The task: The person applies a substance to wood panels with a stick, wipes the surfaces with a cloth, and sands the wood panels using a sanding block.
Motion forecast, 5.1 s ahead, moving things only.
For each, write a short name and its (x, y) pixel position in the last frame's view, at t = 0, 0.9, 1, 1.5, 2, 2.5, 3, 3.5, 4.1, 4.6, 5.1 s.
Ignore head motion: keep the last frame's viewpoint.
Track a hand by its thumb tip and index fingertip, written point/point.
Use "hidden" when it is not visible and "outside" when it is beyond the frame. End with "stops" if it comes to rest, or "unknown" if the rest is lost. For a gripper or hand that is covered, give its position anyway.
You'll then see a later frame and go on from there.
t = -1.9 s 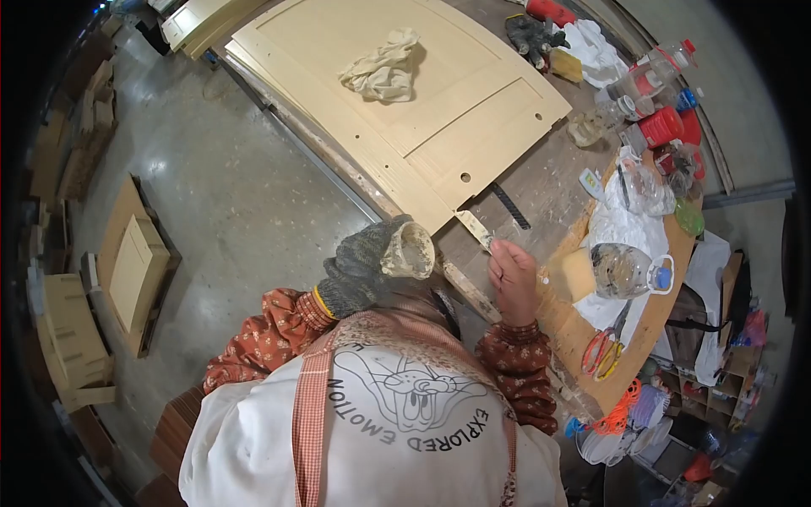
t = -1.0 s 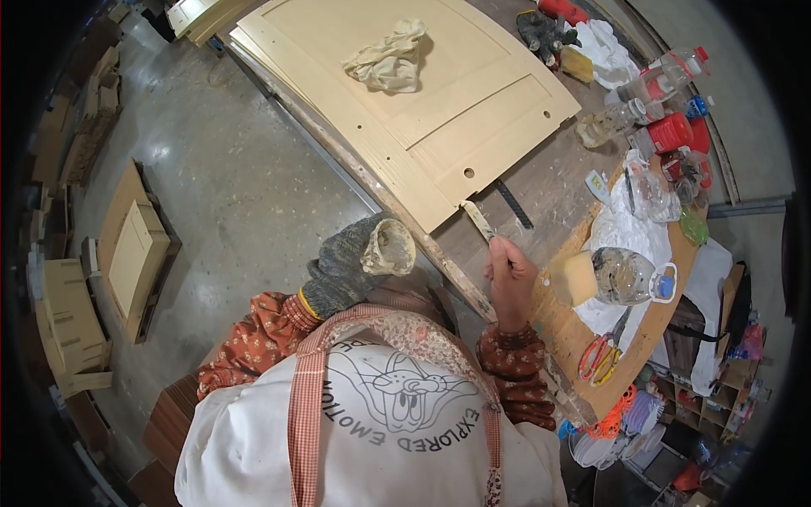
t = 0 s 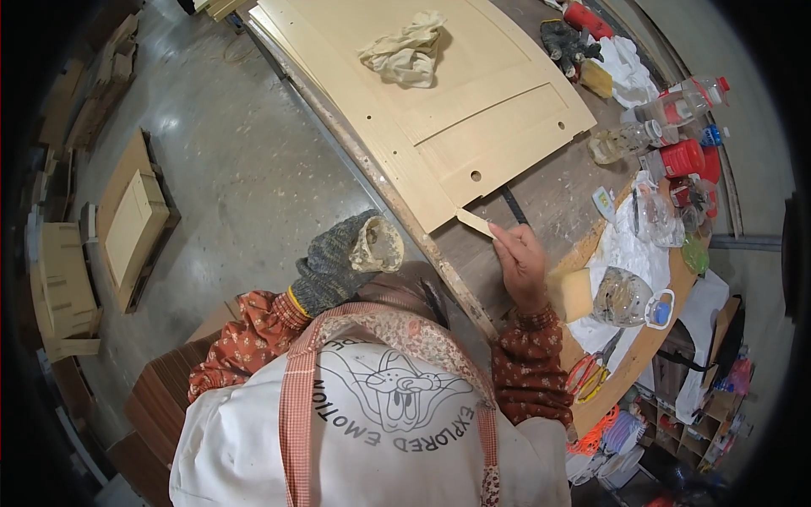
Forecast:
small plastic cup of putty: (378, 246) (390, 251) (392, 250) (397, 252) (398, 249) (399, 249) (396, 247) (399, 245) (368, 244) (271, 196) (202, 133)
flat putty applicator stick: (476, 223) (473, 230) (477, 220) (443, 248) (448, 252) (477, 226) (469, 230) (453, 233) (437, 268) (305, 207) (277, 72)
left hand: (387, 263)/(373, 214) (397, 267)/(388, 221) (400, 269)/(390, 222) (402, 270)/(396, 225) (405, 268)/(397, 222) (407, 267)/(398, 222) (404, 267)/(392, 218) (406, 263)/(396, 221) (375, 266)/(364, 220) (274, 212)/(266, 173) (209, 139)/(201, 120)
right hand: (497, 243)/(493, 225) (492, 244)/(488, 230) (494, 240)/(489, 226) (463, 266)/(459, 249) (465, 271)/(463, 257) (491, 247)/(490, 230) (489, 249)/(486, 231) (477, 252)/(471, 237) (471, 275)/(462, 263) (321, 215)/(319, 216) (280, 81)/(277, 91)

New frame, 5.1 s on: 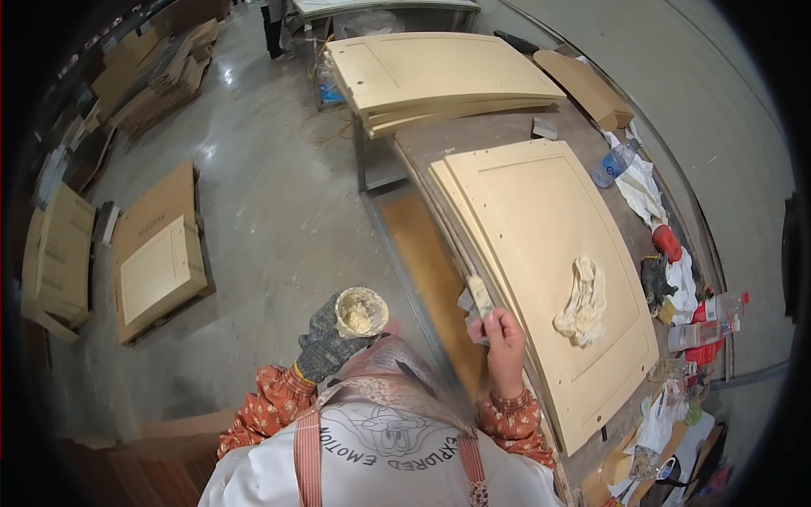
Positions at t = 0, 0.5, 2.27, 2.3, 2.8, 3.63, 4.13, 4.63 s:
small plastic cup of putty: (361, 313) (339, 224) (560, 392) (564, 395) (654, 430) stops
flat putty applicator stick: (480, 297) (480, 183) hidden hidden hidden hidden hidden hidden
crumpled cream wiping cloth: (583, 304) (583, 304) (583, 304) (583, 304) (583, 304) (583, 304) (604, 352) (647, 360)
cream wood door panel: (558, 266) (558, 266) (558, 266) (558, 266) (558, 266) (540, 293) stops
left hand: (381, 335)/(364, 300) (357, 243)/(343, 218) (557, 389)/(595, 371) (561, 392)/(596, 374) (519, 332)/(557, 307) (484, 310)/(517, 278) (578, 385)/(603, 352) (521, 348)/(556, 325)
right hand: (488, 314)/(477, 319) (485, 196)/(483, 197) (570, 401)/(564, 397) (575, 403)/(567, 400) (655, 441)/(649, 447) (646, 457)/(653, 453) (587, 396)/(620, 364) (625, 375)/(637, 371)

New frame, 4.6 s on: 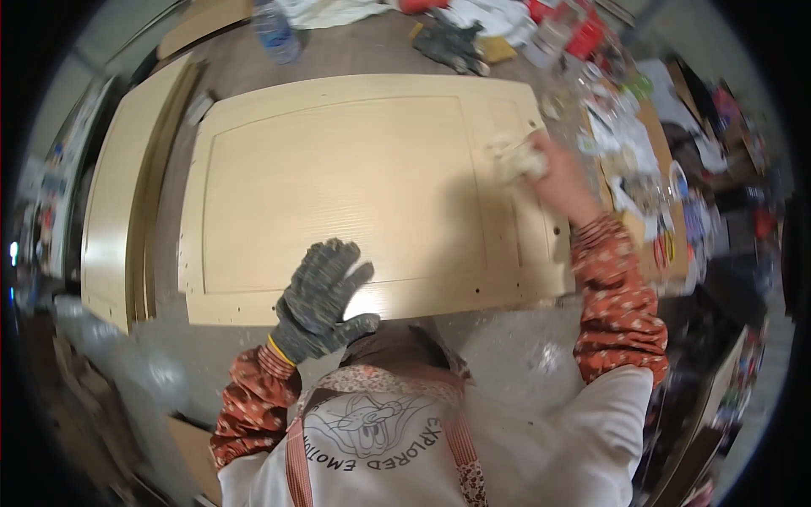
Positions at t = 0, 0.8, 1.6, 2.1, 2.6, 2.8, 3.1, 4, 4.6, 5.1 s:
crumpled cream wiping cloth: (517, 160) (412, 291) (462, 310) (458, 312) (454, 309) (452, 308) (453, 302) (451, 302) (439, 257) (499, 275)
pale yellow sponge: (630, 228) (630, 228) (630, 228) (622, 230) (587, 250) (576, 253) (588, 264) (576, 250) (587, 291) (590, 325)
left hand: (374, 310)/(372, 259) (363, 307)/(381, 277) (451, 325)/(475, 286) (448, 318)/(459, 288) (447, 318)/(453, 285) (445, 317)/(451, 283) (438, 306)/(449, 271) (437, 302)/(447, 271) (422, 271)/(426, 235) (498, 307)/(522, 280)
right hand: (518, 182)/(527, 163) (405, 319)/(416, 294) (504, 305)/(526, 271) (624, 246)/(630, 222) (591, 263)/(590, 240) (585, 261)/(588, 239) (596, 267)/(595, 240) (576, 255)/(575, 236) (583, 293)/(590, 278) (586, 325)/(602, 314)

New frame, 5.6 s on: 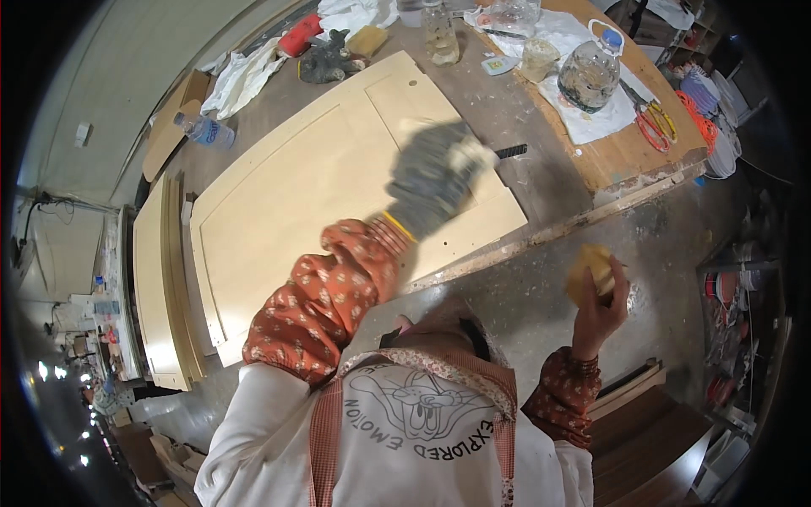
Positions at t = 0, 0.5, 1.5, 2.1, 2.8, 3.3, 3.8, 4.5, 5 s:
crumpled cream wiping cloth: (464, 155) (371, 164) (254, 321) (268, 332) (338, 250) (378, 200) (381, 208) (368, 204) (370, 205)
pale yellow sponge: (589, 274) (587, 170) hidden hidden hidden hidden hidden (578, 78) (578, 78)
gray sanding block: (188, 209) (188, 209) (188, 209) (220, 164) (390, 72) (567, 116) (577, 115) (550, 110) (548, 109)
cream wood door panel: (338, 200) (338, 200) (351, 208) (359, 175) (359, 175) (355, 170) (370, 179) stops
left hand: (486, 168)/(482, 161) (371, 169)/(359, 147) (253, 326)/(241, 325) (258, 345)/(256, 335) (331, 235)/(311, 226) (414, 195)/(376, 182) (396, 198)/(381, 191) (382, 209)/(364, 199) (385, 212)/(367, 201)
right hand: (586, 271)/(608, 256) (584, 172)/(594, 144) (302, 144)/(285, 130) (246, 154)/(237, 137) (440, 77)/(415, 51) (554, 124)/(535, 86) (587, 148)/(571, 119) (564, 147)/(542, 128) (559, 143)/(535, 131)

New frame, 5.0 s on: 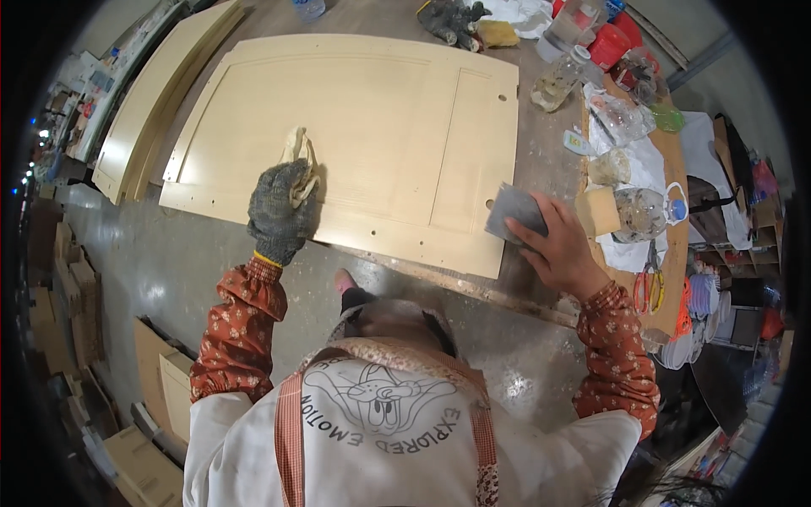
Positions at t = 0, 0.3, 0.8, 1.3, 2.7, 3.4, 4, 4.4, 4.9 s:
crumpled cream wiping cloth: (302, 166) (304, 163) (303, 166) (303, 164) (279, 193) (225, 268) (227, 254) (218, 239) (230, 230)
gray sanding block: (516, 215) (512, 211) (509, 233) (440, 178) (347, 223) (197, 137) (154, 188) (154, 214) (149, 220)
cream wood door panel: (348, 139) (348, 139) (348, 139) (348, 139) (348, 139) (348, 139) (348, 139) (348, 139) (327, 98)
left hand: (310, 181)/(300, 161) (314, 181)/(304, 163) (316, 182)/(306, 164) (317, 182)/(307, 163) (296, 209)/(289, 191) (228, 268)/(220, 262) (233, 255)/(224, 245) (233, 246)/(225, 237) (246, 210)/(239, 192)
right hand: (520, 245)/(502, 218) (519, 244)/(501, 216) (522, 258)/(506, 226) (461, 209)/(447, 181) (414, 238)/(373, 220) (234, 147)/(217, 132) (199, 192)/(188, 181) (207, 211)/(195, 205) (202, 211)/(198, 196)

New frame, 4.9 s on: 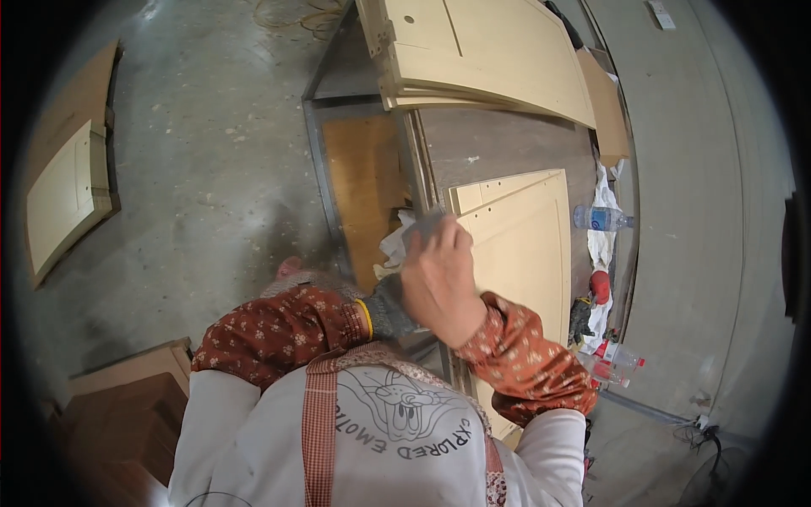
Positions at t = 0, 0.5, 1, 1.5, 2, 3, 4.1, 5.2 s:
crumpled cream wiping cloth: (384, 271) (382, 271) (380, 252) (378, 235) (267, 264) (359, 420) (347, 214) (371, 196)
gray sanding block: (428, 231) (463, 227) (414, 238) (508, 356) (471, 364) (482, 426) (437, 373) (428, 429)
cream wood door panel: (520, 279) (511, 307) (509, 266) (509, 301) (484, 303) (514, 342) (514, 342) (500, 326)
left hand: (434, 305)/(456, 298) (439, 307)/(469, 299) (426, 303)/(451, 294) (387, 213)/(413, 208) (281, 233)/(291, 219) (373, 399)/(374, 380) (365, 220)/(375, 200) (386, 181)/(408, 175)
right hand: (423, 263)/(435, 239) (458, 242)/(468, 240) (425, 276)/(436, 260) (487, 359)/(521, 357) (446, 373)/(484, 369) (468, 430)/(495, 427) (408, 377)/(441, 379) (405, 422)/(425, 433)

